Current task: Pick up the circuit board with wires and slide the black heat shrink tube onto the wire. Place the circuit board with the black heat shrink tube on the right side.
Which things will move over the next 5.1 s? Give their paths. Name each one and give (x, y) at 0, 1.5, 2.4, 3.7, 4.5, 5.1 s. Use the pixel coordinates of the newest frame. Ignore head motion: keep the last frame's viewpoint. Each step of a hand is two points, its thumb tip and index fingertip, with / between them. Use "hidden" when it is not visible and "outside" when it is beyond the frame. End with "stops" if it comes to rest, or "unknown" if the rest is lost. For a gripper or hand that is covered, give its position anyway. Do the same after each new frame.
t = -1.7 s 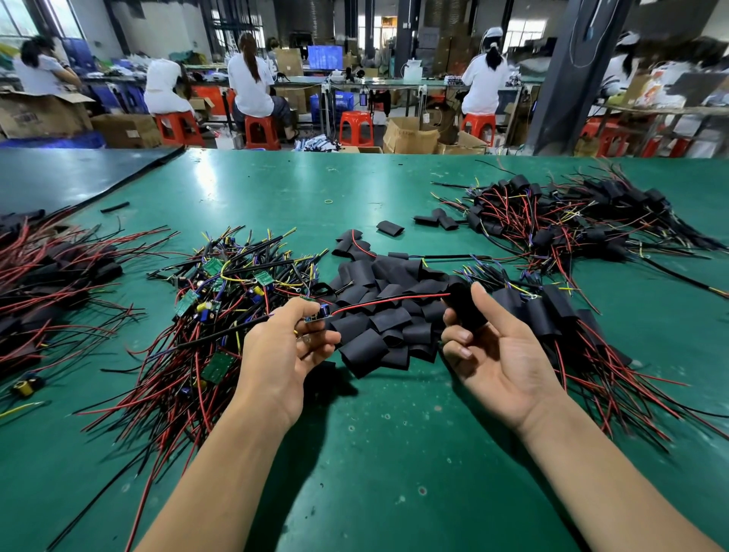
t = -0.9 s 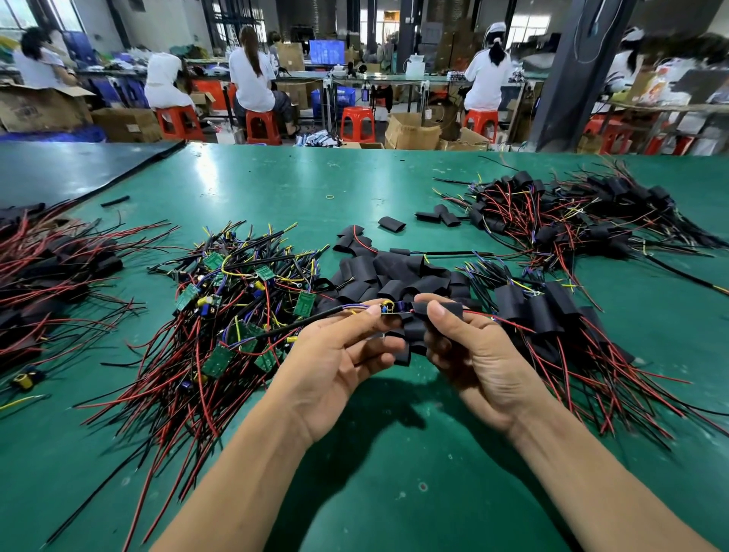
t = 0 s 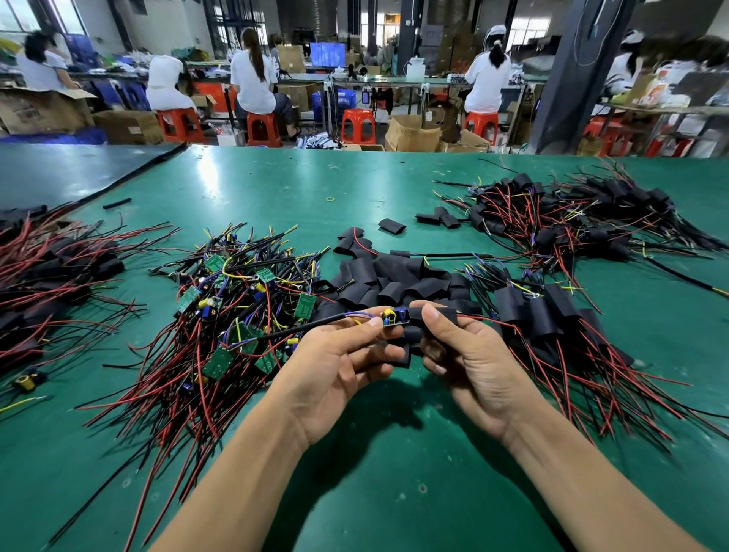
black heat shrink tube: (433, 315) (407, 326) (506, 303) stops
circuit board with wires: hidden hidden hidden (330, 310) (391, 319) (316, 303)
left hand: (383, 322)/(392, 314) (385, 329)/(379, 317) (350, 328)/(355, 322) (370, 311)/(395, 323) (390, 317)/(395, 318) (305, 291)/(313, 303)
right hand: (422, 315)/(405, 309) (414, 315)/(386, 321) (521, 289)/(492, 303) (424, 305)/(401, 332) (501, 269)/(494, 320) (377, 384)/(363, 337)

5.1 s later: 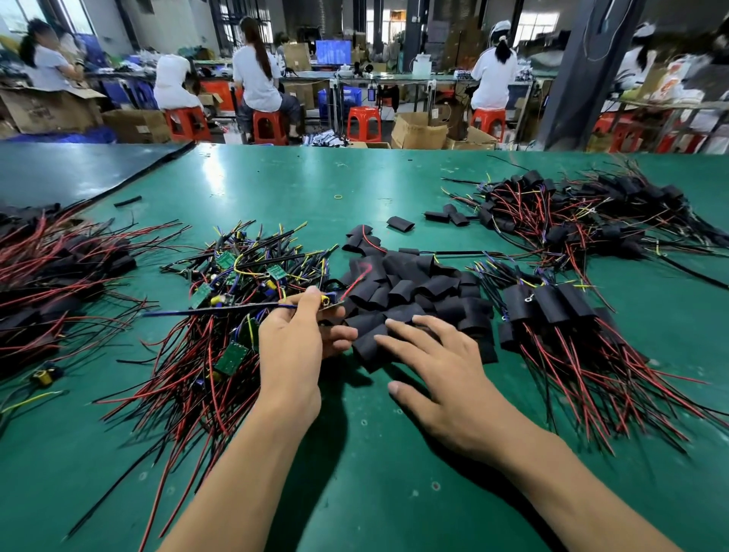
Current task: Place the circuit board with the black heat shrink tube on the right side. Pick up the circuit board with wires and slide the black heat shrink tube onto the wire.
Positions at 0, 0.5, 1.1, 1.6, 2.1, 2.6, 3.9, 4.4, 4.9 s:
circuit board with wires: (327, 300) (345, 309) (352, 307) (354, 311) (356, 317) (360, 326) (379, 307) (398, 302) (398, 303)
black heat shrink tube: (371, 348) (388, 362) (449, 299) (472, 296) (483, 286) (474, 289) (444, 309) (439, 307) (437, 306)
left hand: (316, 288)/(324, 301) (335, 295)/(339, 304) (365, 300)/(358, 303) (357, 313)/(354, 303) (355, 318)/(351, 309) (360, 329)/(359, 319) (378, 304)/(380, 299) (395, 311)/(401, 301) (390, 308)/(399, 304)
right hand: (388, 382)/(373, 335) (397, 377)/(389, 340) (455, 295)/(438, 289) (473, 289)/(470, 295) (489, 284)/(500, 296) (482, 288)/(495, 303) (445, 312)/(436, 303) (436, 319)/(423, 296) (434, 318)/(424, 293)

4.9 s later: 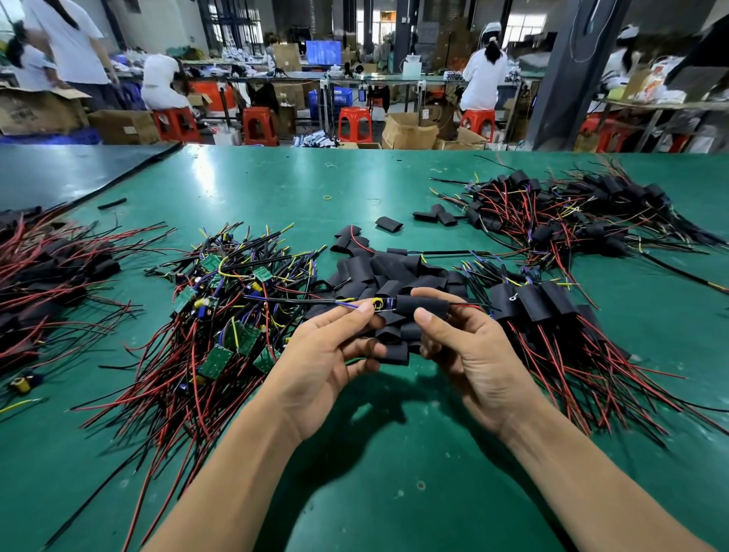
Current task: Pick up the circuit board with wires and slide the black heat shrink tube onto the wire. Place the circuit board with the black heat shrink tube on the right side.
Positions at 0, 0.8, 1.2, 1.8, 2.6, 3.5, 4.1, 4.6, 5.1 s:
circuit board with wires: (383, 304) (383, 310) (389, 313) (394, 310) (391, 313) (392, 330) hidden hidden hidden
black heat shrink tube: (421, 306) (418, 313) (418, 317) (421, 315) (420, 312) (396, 332) (521, 287) (494, 289) (494, 289)
left hand: (375, 308)/(384, 304) (377, 315)/(386, 309) (382, 326)/(388, 312) (386, 317)/(399, 315) (385, 314)/(403, 313) (381, 325)/(395, 308) (365, 325)/(379, 320) (335, 320)/(325, 297) (323, 311)/(291, 279)
right hand: (418, 318)/(409, 293) (415, 321)/(400, 304) (417, 322)/(398, 308) (416, 327)/(398, 299) (412, 322)/(398, 303) (405, 327)/(385, 341) (515, 280)/(501, 294) (497, 287)/(460, 305) (465, 292)/(442, 311)

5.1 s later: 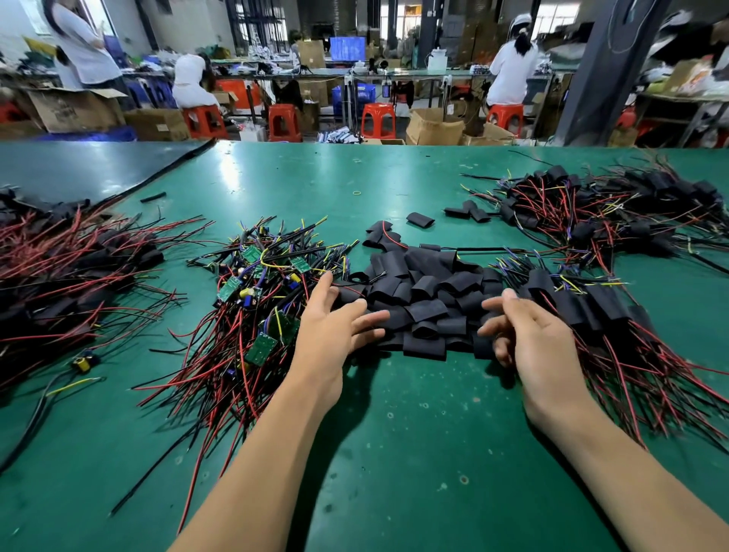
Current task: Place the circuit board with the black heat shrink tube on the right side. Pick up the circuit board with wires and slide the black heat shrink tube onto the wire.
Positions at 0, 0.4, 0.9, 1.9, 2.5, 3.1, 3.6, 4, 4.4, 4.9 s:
circuit board with wires: hidden hidden (377, 299) (449, 316) (367, 309) (350, 306) stops
black heat shrink tube: (424, 346) (424, 346) hidden hidden (424, 358) (466, 313) (480, 298) (485, 291) (484, 287) (472, 301)
left hand: (361, 303)/(329, 271) (354, 296)/(343, 269) (446, 321)/(466, 308) (437, 315)/(445, 306) (379, 307)/(371, 298) (366, 304)/(353, 298) (356, 300)/(342, 294) (365, 307)/(353, 299) (362, 308)/(350, 300) (361, 303)/(349, 295)
right hand: (506, 288)/(481, 306) (500, 294)/(479, 298) (448, 337)/(454, 291) (482, 291)/(460, 318) (426, 371)/(428, 352) (454, 323)/(467, 296) (473, 305)/(500, 280) (479, 299)/(512, 273) (478, 300)/(514, 268) (470, 312)/(498, 269)

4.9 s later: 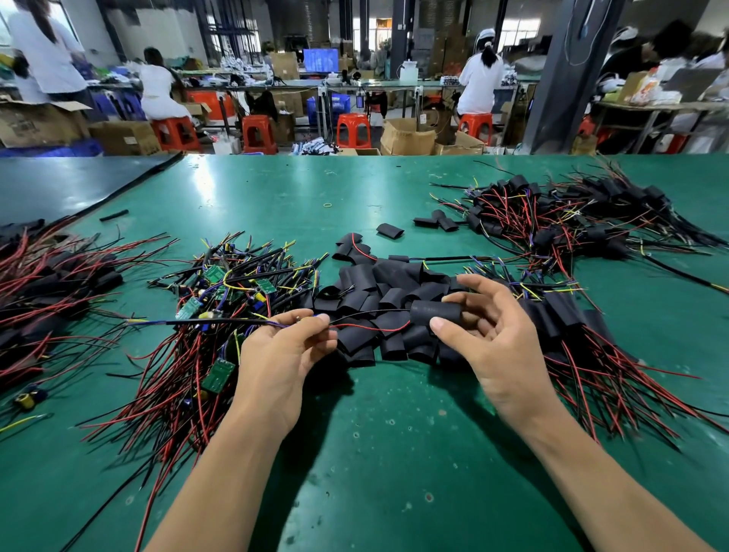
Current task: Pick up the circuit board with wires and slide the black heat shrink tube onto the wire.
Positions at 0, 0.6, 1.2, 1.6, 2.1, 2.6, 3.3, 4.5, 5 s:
circuit board with wires: (310, 324) (357, 320) (385, 328) (386, 319) (390, 320) (400, 323) (399, 327) (395, 336) hidden
black heat shrink tube: (435, 314) (430, 312) (422, 318) (425, 315) (425, 317) (415, 321) (415, 324) (400, 336) (502, 291)
left hand: (325, 320)/(312, 313) (361, 327)/(359, 313) (380, 318)/(375, 318) (379, 327)/(377, 315) (381, 327)/(382, 320) (389, 326)/(394, 323) (387, 331)/(393, 332) (385, 339)/(383, 331) (367, 326)/(370, 329)
right hand: (433, 325)/(458, 281) (449, 311)/(447, 288) (429, 329)/(421, 299) (427, 324)/(422, 311) (424, 325)/(426, 315) (415, 333)/(410, 313) (418, 328)/(410, 307) (409, 330)/(393, 337) (507, 284)/(480, 293)

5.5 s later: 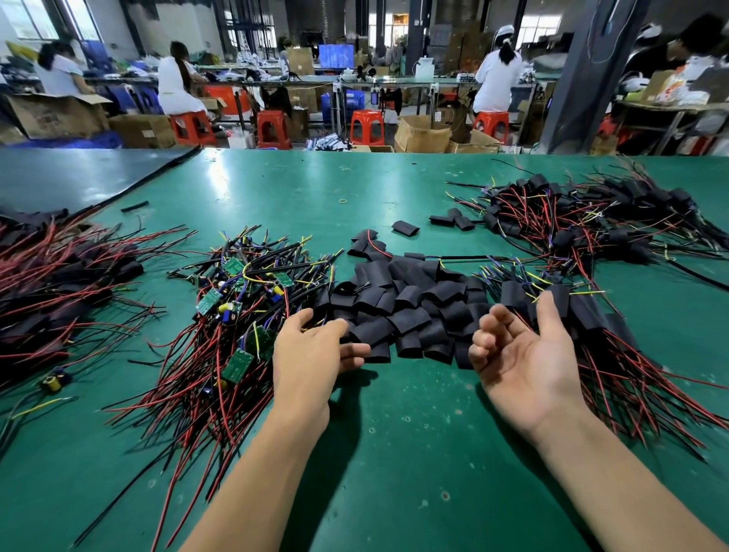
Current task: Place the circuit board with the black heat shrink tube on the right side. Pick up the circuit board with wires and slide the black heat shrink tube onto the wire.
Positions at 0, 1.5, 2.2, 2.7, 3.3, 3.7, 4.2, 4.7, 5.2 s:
circuit board with wires: hidden hidden (418, 303) (463, 306) (390, 324) (336, 319) (339, 324) (337, 320) (329, 313)
black heat shrink tube: hidden hidden hidden hidden hidden (352, 377) (365, 376) (410, 367) (476, 301)
left hand: (344, 323)/(314, 306) (311, 319)/(284, 303) (443, 351)/(445, 364) (427, 331)/(427, 329) (384, 313)/(391, 326) (326, 301)/(326, 312) (337, 309)/(332, 318) (328, 304)/(327, 315) (318, 300)/(322, 310)
right hand: (536, 286)/(489, 311) (454, 305)/(426, 337) (422, 365)/(421, 309) (472, 294)/(449, 306) (410, 348)/(419, 350) (412, 372)/(406, 349) (378, 403)/(366, 394) (398, 376)/(409, 371) (472, 301)/(472, 303)

